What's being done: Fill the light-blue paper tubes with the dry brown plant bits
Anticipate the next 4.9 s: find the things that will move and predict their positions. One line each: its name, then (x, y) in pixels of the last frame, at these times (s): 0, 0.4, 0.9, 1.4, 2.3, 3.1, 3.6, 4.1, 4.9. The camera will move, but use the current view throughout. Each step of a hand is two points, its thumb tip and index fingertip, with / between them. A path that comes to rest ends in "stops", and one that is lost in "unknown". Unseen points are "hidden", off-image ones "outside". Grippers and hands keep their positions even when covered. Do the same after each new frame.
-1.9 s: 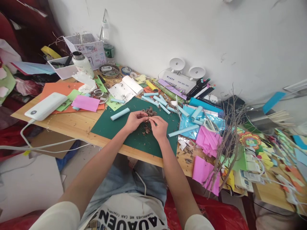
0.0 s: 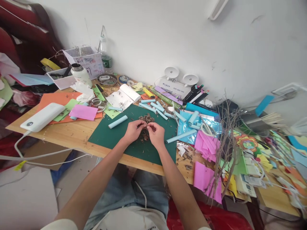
right hand: (148, 125)/(147, 125) (146, 131)/(147, 129) (150, 126)/(146, 125) (149, 126)/(147, 127) (150, 125)/(147, 125) (150, 125)/(148, 126) (148, 124)/(148, 125) (146, 130)/(148, 124) (150, 127)/(147, 127)

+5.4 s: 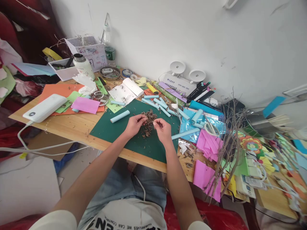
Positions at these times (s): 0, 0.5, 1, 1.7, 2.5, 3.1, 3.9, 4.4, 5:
left hand: (147, 118)/(148, 121) (149, 120)/(149, 119) (149, 121)/(151, 122) (149, 122)/(149, 123) (151, 123)/(151, 119) (150, 122)/(149, 123) (149, 121)/(150, 121) (147, 121)/(148, 124) (140, 128)/(143, 127)
right hand: (154, 123)/(153, 124) (151, 123)/(150, 120) (153, 122)/(151, 122) (151, 124)/(150, 122) (152, 122)/(150, 122) (151, 122)/(150, 123) (151, 121)/(150, 120) (152, 123)/(147, 122) (152, 128)/(151, 130)

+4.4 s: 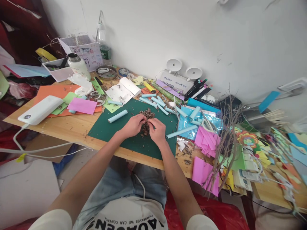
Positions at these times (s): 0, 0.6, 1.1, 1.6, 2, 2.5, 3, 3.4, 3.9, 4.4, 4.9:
left hand: (145, 121)/(147, 124) (139, 128)/(141, 126) (143, 129)/(142, 130) (142, 125)/(145, 125) (138, 126)/(143, 123) (141, 127)/(144, 123) (147, 122)/(149, 120) (147, 123)/(149, 121) (145, 121)/(146, 120) (146, 123)/(147, 122) (146, 122)/(146, 119)
right hand: (150, 123)/(146, 122) (151, 128)/(150, 130) (150, 128)/(146, 128) (150, 127)/(145, 124) (142, 129)/(143, 125) (149, 123)/(148, 124) (148, 121)/(147, 119) stops

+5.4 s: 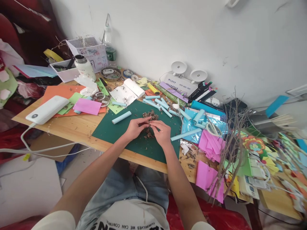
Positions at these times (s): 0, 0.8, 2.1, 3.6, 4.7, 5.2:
left hand: (149, 125)/(150, 118) (148, 123)/(150, 125) (148, 123)/(150, 125) (149, 125)/(150, 125) (149, 124)/(150, 124) (148, 126)/(150, 127)

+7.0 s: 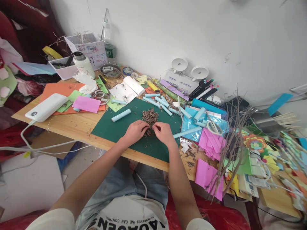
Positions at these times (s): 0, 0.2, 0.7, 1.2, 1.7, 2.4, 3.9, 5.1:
left hand: (148, 127)/(149, 127) (148, 128)/(150, 126) (149, 135)/(147, 123) (145, 120)/(145, 117) (153, 120)/(154, 114) (153, 118)/(152, 117) (152, 118)/(152, 118) (152, 122)/(152, 119)
right hand: (153, 126)/(153, 131) (155, 125)/(155, 129) (158, 122)/(157, 116) (157, 122)/(153, 119) (158, 118)/(157, 117) (155, 120)/(152, 118) (153, 120)/(152, 117) (154, 122)/(152, 121)

